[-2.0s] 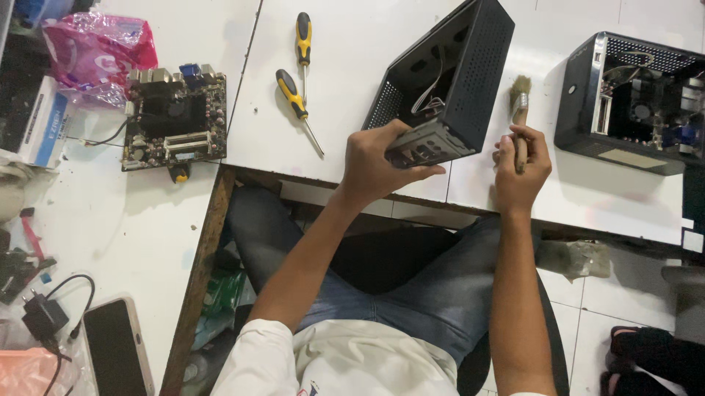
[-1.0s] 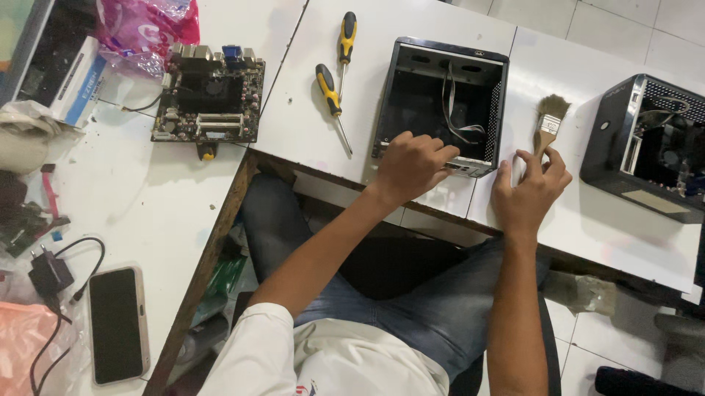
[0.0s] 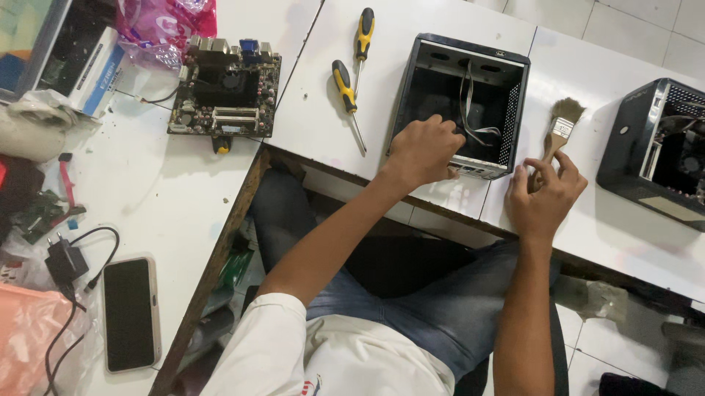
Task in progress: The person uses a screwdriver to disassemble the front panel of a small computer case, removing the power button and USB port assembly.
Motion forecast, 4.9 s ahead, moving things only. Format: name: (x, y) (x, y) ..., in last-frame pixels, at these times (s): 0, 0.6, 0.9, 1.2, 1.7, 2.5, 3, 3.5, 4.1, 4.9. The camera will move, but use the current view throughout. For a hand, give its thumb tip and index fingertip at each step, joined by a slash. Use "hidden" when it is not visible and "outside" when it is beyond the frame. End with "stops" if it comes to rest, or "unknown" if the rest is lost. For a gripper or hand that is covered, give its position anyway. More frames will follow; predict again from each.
empty black computer case: (462, 107) (462, 106) (461, 107) (461, 107) (461, 107) (461, 107) (461, 107) (461, 107) (461, 113) (451, 118)
yellow and black screwdriver: (350, 105) (350, 105) (350, 105) (350, 105) (360, 104) (387, 87) (422, 117) (467, 158) (530, 79) (514, 96)
left hand: (457, 174)/(452, 149) (459, 175)/(450, 149) (491, 166)/(472, 140) (386, 109)/(379, 85) (363, 116)/(341, 75) (393, 98)/(414, 82) (432, 132)/(432, 123) (450, 155)/(470, 126) (452, 60)/(463, 49) (470, 69)/(468, 55)
right hand: (523, 169)/(526, 161) (524, 170)/(526, 163) (526, 169)/(526, 162) (528, 168)/(527, 162) (527, 167)/(527, 162) (531, 172)/(528, 160) (531, 166)/(541, 158) (475, 171)/(483, 150) (524, 99)/(542, 76) (508, 108)/(519, 93)

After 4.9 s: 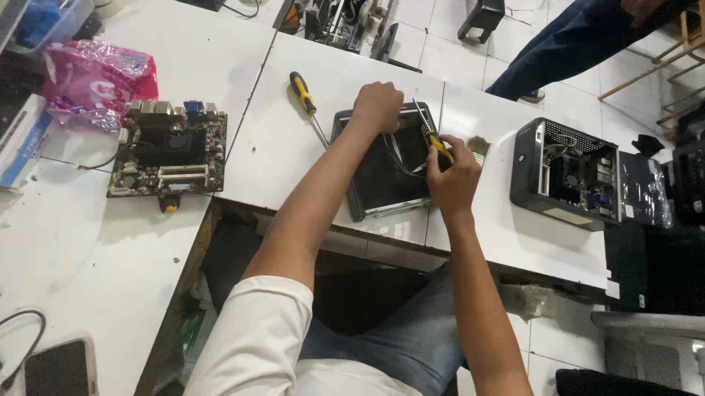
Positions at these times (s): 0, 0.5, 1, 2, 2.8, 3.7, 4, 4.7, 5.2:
yellow and black screwdriver: (434, 141) (430, 153) (424, 143) (423, 141) (421, 139) (421, 135) (421, 139) stops
left hand: (397, 118)/(393, 108) (389, 119)/(384, 113) (390, 117)/(382, 106) stops
right hand: (432, 150)/(437, 138) (424, 161)/(433, 150) (417, 147)/(424, 141) (420, 153)/(424, 140) (416, 145)/(432, 139) (433, 141)/(436, 139) (432, 147)/(433, 140) (426, 156)/(436, 149) (426, 162)/(429, 161)

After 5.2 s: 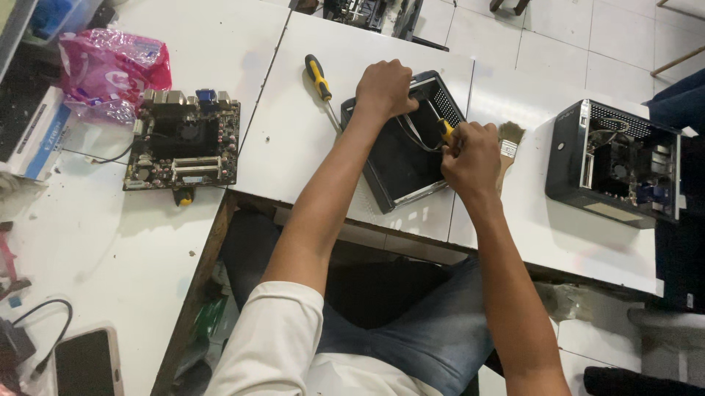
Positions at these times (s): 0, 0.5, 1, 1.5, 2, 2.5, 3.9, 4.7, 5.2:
yellow and black screwdriver: (444, 126) (446, 121) (446, 119) (443, 114) (440, 112) (437, 110) (434, 113) (437, 120) (440, 114)
right hand: (452, 150)/(455, 149) (448, 138)/(457, 124) (442, 130)/(458, 115) (439, 125)/(459, 117) (436, 118)/(449, 109) (438, 117)/(451, 102) (438, 117)/(447, 113) (439, 132)/(451, 116) (443, 136)/(452, 107)

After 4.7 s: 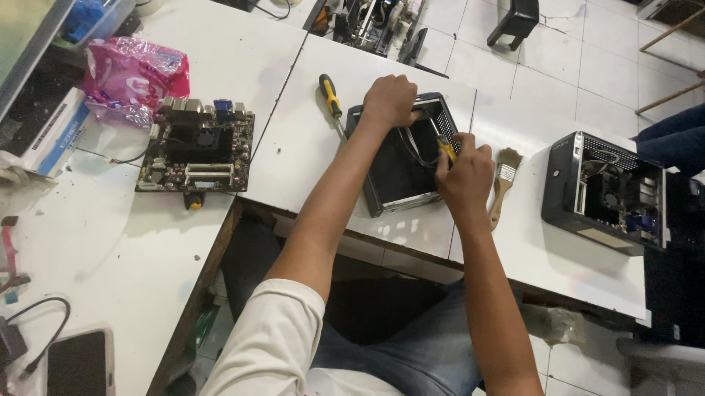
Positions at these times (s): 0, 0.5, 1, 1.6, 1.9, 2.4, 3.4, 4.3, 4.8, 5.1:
left hand: (416, 113)/(407, 98) (417, 115)/(406, 99) (417, 113)/(408, 101) (420, 111)/(408, 101) (420, 110)/(408, 102) (421, 105)/(409, 99) (419, 104)/(408, 98) (426, 101)/(415, 93) (425, 95)/(414, 98) (422, 102)/(411, 102)
right hand: (443, 154)/(455, 140) (447, 158)/(457, 132) (440, 147)/(452, 141) (441, 143)/(454, 142) (440, 147)/(457, 138) (436, 144)/(454, 135) (442, 144)/(456, 130) (438, 152)/(437, 132) (445, 144)/(450, 132) (444, 146)/(454, 142)

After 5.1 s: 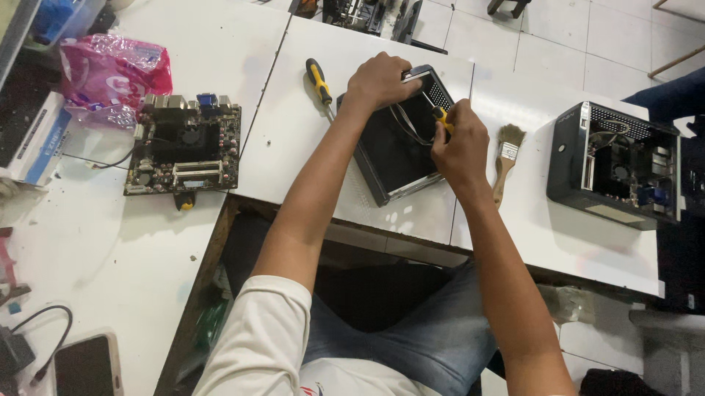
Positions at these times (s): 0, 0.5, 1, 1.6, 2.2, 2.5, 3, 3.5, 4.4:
left hand: (416, 80)/(405, 80) (398, 88)/(400, 82) (400, 89)/(403, 81) (399, 89)/(401, 80) (403, 91)/(403, 80) (400, 88)/(402, 77) stops
right hand: (440, 126)/(451, 121) (451, 127)/(437, 124) (438, 120)/(448, 110) (445, 122)/(432, 111) (436, 118)/(452, 115) (436, 119)/(453, 118) (434, 117)/(447, 111) (437, 114)/(451, 112) (438, 113)/(441, 113)

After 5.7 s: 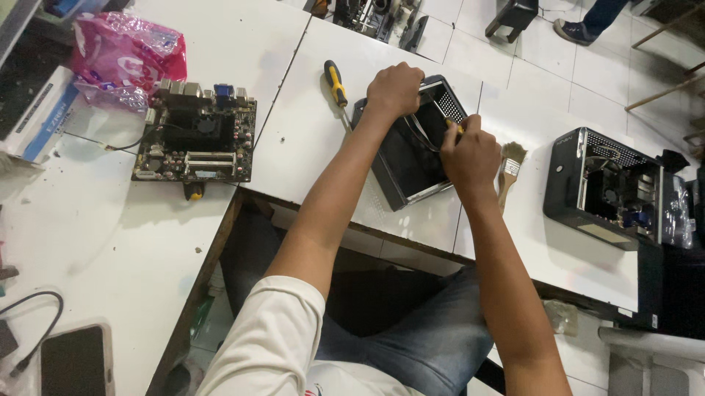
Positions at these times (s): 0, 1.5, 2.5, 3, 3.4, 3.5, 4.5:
right hand: (453, 125)/(463, 131) (455, 134)/(453, 123) (453, 136)/(460, 134) (466, 132)/(457, 133) (451, 124)/(468, 123) (450, 126)/(468, 128) (451, 132)/(465, 125)

